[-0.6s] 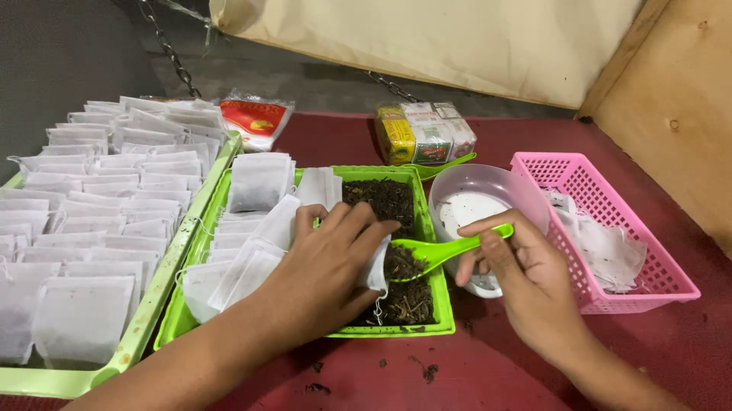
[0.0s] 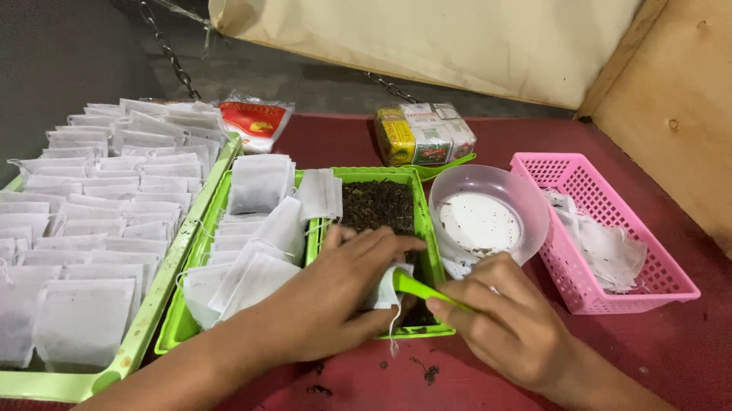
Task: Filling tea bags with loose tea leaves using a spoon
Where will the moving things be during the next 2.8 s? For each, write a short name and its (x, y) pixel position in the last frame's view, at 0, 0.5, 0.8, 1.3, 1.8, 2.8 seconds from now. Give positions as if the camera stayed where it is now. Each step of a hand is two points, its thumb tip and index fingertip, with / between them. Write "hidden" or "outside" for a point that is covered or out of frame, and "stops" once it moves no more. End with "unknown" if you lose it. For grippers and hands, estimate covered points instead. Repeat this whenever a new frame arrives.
green plastic spoon: (423, 290) (471, 217) (420, 268) (419, 274) (419, 274) hidden
white drawstring tea bag: (387, 288) (363, 241) (356, 242) (365, 286) (398, 290) (420, 244)
left hand: (392, 312)/(427, 250) (382, 249)/(403, 228) (365, 234)/(400, 226) (357, 261)/(436, 237) (403, 304)/(429, 212) (414, 281)/(387, 292)
right hand: (443, 319)/(437, 299) (498, 239)/(507, 241) (437, 275)/(437, 264) (432, 287)/(438, 245) (439, 293)/(466, 258) (438, 291)/(462, 265)

